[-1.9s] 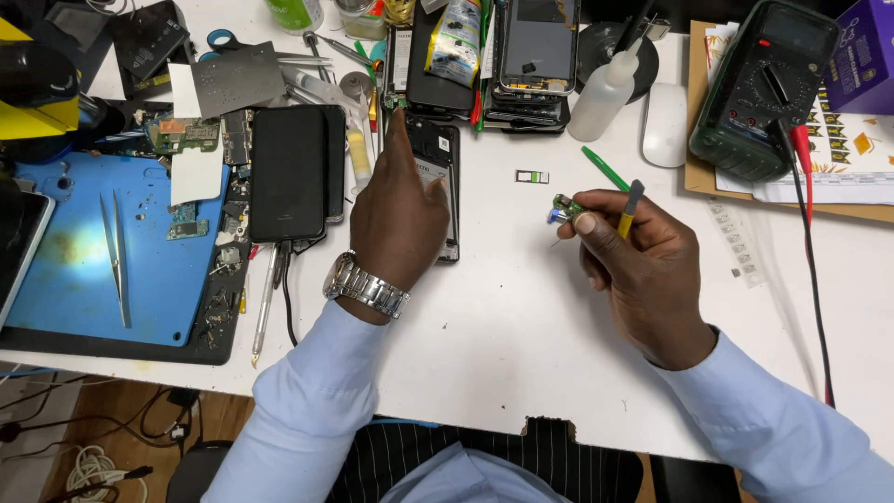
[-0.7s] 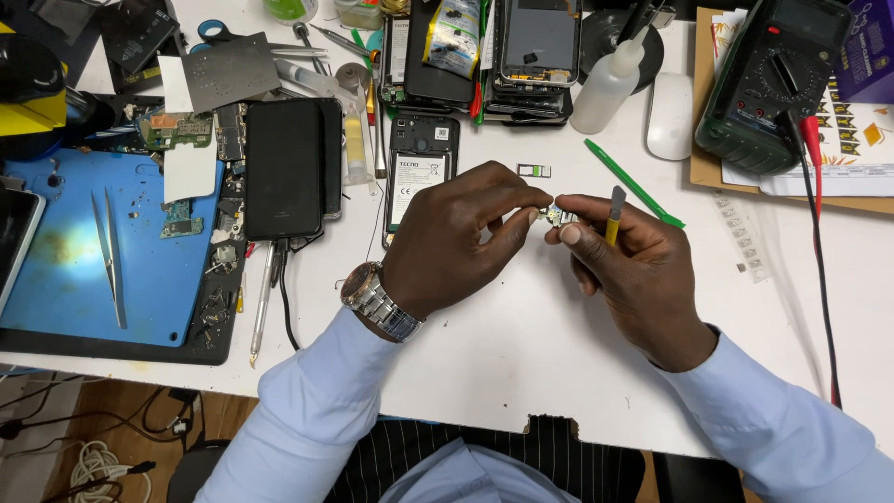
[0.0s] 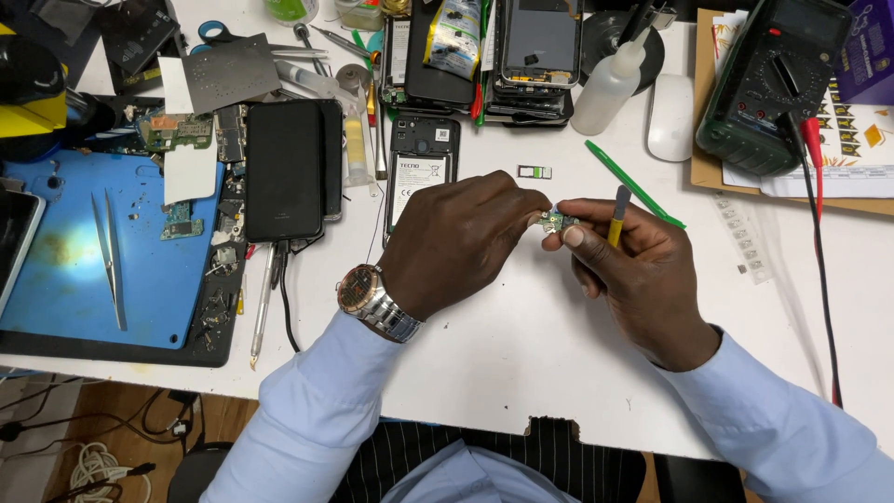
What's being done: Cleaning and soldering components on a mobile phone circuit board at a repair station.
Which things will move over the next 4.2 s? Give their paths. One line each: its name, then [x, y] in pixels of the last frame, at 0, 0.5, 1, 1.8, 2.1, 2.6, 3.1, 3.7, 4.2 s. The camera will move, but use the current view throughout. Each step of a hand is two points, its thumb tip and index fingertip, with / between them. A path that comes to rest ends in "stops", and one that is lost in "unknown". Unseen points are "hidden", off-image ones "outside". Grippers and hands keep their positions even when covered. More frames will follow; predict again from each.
small green circuit board: [553, 222] [564, 222] [573, 227] [575, 233] [576, 231] [556, 227] [564, 234] [564, 247] [561, 243]
yellow-handled craft knife: [616, 226] [627, 228] [599, 209] hidden hidden [592, 212] [584, 212] [567, 219] hidden
left hand: [535, 210]/[550, 203] [548, 219]/[570, 205] [552, 236]/[563, 209] [557, 242]/[572, 214] [557, 243]/[573, 211] [550, 220]/[574, 189] [553, 231]/[564, 219] [551, 239]/[569, 230] [546, 229]/[568, 222]
right hand: [570, 235]/[562, 208] [575, 236]/[572, 209] [633, 245]/[606, 217] [607, 245]/[589, 213] [609, 241]/[590, 212] [607, 230]/[585, 201] [597, 230]/[578, 205] [585, 235]/[562, 215] [559, 236]/[540, 218]

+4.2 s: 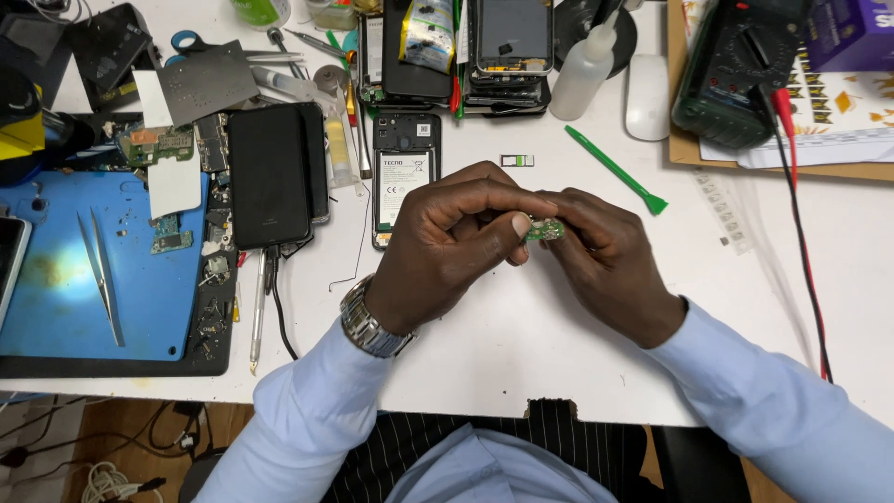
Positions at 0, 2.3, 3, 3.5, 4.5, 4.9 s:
small green circuit board: [545, 231] [497, 408] [515, 414] [549, 446] [538, 424] [541, 412]
left hand: [528, 218]/[549, 209] [476, 431]/[499, 385] [495, 444]/[527, 395] outside/[547, 448] [506, 481]/[553, 419] [518, 452]/[552, 414]

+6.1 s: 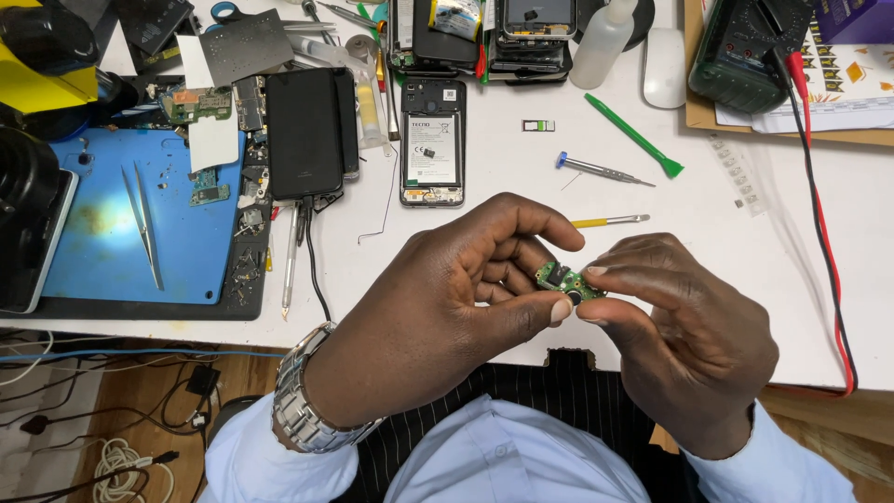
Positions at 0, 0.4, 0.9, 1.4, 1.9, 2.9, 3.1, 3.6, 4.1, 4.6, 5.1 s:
small green circuit board: [568, 282] [509, 284] [497, 288] [487, 291] [479, 294] [476, 297] [477, 296] [486, 293] [495, 288] [489, 290] [482, 288]
double-ended metal brush: [393, 103] [393, 103] [393, 103] [393, 103] [393, 103] hidden hidden hidden [753, 111] outside [615, 303]
translucent needle-tip squeeze bottle: [603, 46] [603, 46] [603, 46] [603, 46] [603, 46] [603, 46] [603, 46] [603, 46] [603, 46] [598, 50] [587, 313]
left hand: [568, 303]/[580, 254] [491, 308]/[509, 269] [499, 314]/[487, 315] [486, 332]/[477, 333] [449, 273]/[448, 269] [390, 91]/[394, 88] [401, 85]/[389, 79] [456, 146]/[443, 173] [490, 285]/[483, 266] [486, 303]/[473, 280] [479, 298]/[472, 291]
right hand: [583, 308]/[596, 279] [525, 297]/[523, 290] [506, 298]/[504, 297] [507, 295]/[504, 291] [496, 295]/[490, 286] [496, 299]/[490, 285] [497, 298]/[489, 283] [526, 276]/[542, 220] [684, 129]/[733, 74] [583, 18]/outside [573, 345]/[566, 289]

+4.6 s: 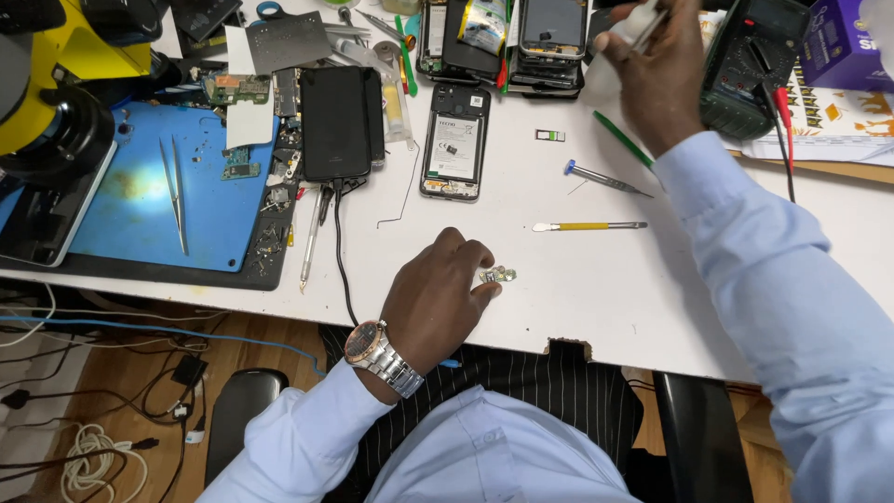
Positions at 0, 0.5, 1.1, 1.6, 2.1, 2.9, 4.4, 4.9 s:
double-ended metal brush: [651, 28] [608, 296] [612, 297] [599, 301] [584, 302] [728, 244] [597, 288] [575, 272]
translucent needle-tip squeeze bottle: [610, 67] [588, 299] [589, 294] [580, 301] [571, 303] [660, 241] [674, 242] [674, 242]
left hand: [493, 288]/[483, 267] [487, 282]/[482, 275] [497, 284]/[486, 306] [502, 271]/[504, 270] [500, 259]/[505, 269] [503, 263]/[509, 257] [505, 282]/[507, 260] [503, 279]/[507, 264]
right hand: [599, 39]/[641, 8] [574, 326]/[569, 278] [573, 326]/[575, 274] [565, 332]/[563, 284] [552, 327]/[557, 292] [647, 246]/[724, 221] [570, 278]/[565, 277] [546, 257]/[543, 277]

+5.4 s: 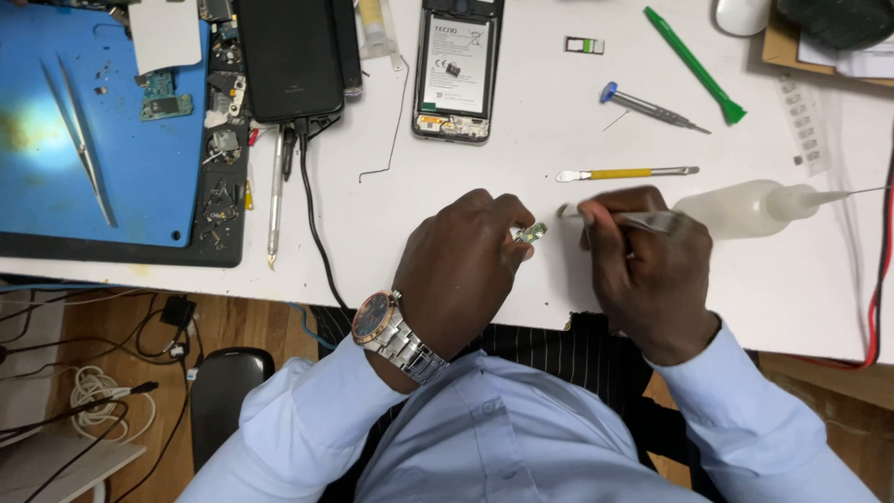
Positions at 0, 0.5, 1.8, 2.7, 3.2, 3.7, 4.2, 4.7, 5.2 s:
small green circuit board: [528, 233] [534, 232] [590, 223] [726, 385] [763, 364] [691, 350] [692, 261] [667, 232] [640, 226]
double-ended metal brush: [622, 218] [616, 215] [701, 213] outside outside outside outside [875, 222] outside
translucent needle-tip squeeze bottle: [743, 210] [743, 210] [743, 210] [743, 210] [743, 210] [743, 210] [743, 210] [806, 219] [827, 247]
left hand: [518, 246]/[524, 226] [518, 246]/[524, 225] [568, 237]/[573, 221] [733, 417]/[690, 350] [772, 411]/[759, 324] [697, 283]/[667, 294] [694, 284]/[713, 234] [669, 255]/[674, 202] [637, 246]/[643, 207]
right hand: [584, 209]/[587, 238] [572, 215]/[581, 254] [634, 238]/[660, 207] [719, 378]/outside [717, 359]/outside [684, 373]/outside outside [737, 228]/[859, 216] [840, 223]/[826, 252]

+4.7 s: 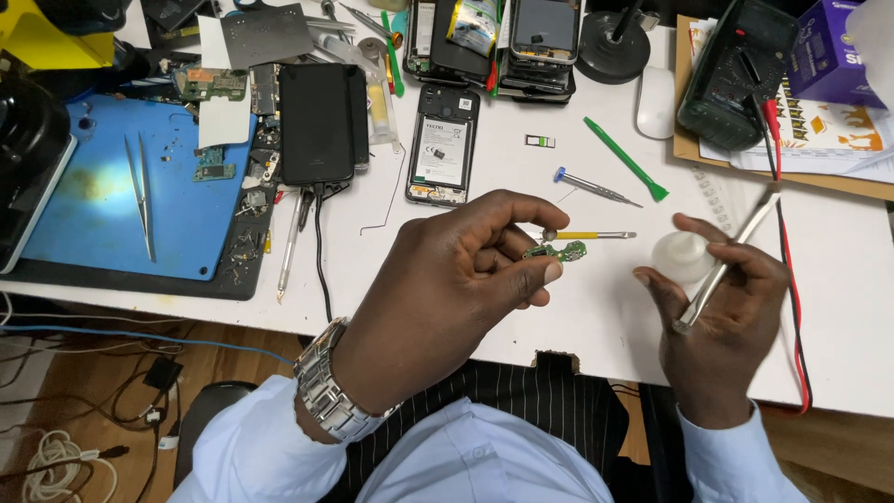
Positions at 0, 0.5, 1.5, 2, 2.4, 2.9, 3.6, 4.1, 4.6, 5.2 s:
double-ended metal brush: [728, 260] [743, 272] [790, 252] [704, 360] [649, 295] [679, 290] [716, 318] [690, 326] [684, 290] [659, 230]
translucent needle-tip squeeze bottle: [682, 258] [685, 271] [710, 247] [723, 261] stops
left hand: [558, 265]/[565, 233] [551, 270]/[557, 244] [543, 260]/[556, 230] [560, 270]/[572, 256] [555, 264]/[568, 247] [549, 259]/[567, 243] [566, 265]/[579, 243] [560, 259]/[576, 237] [564, 261]/[579, 238] [550, 269]/[568, 248]
right hand: [640, 269]/[716, 255] [699, 258]/[692, 279] [714, 251]/[795, 237] [661, 343]/[658, 313] [614, 287]/[616, 272] [635, 283]/[639, 267] [647, 281]/[653, 270] [650, 285]/[660, 278] [646, 274]/[655, 270] [622, 227]/[619, 239]

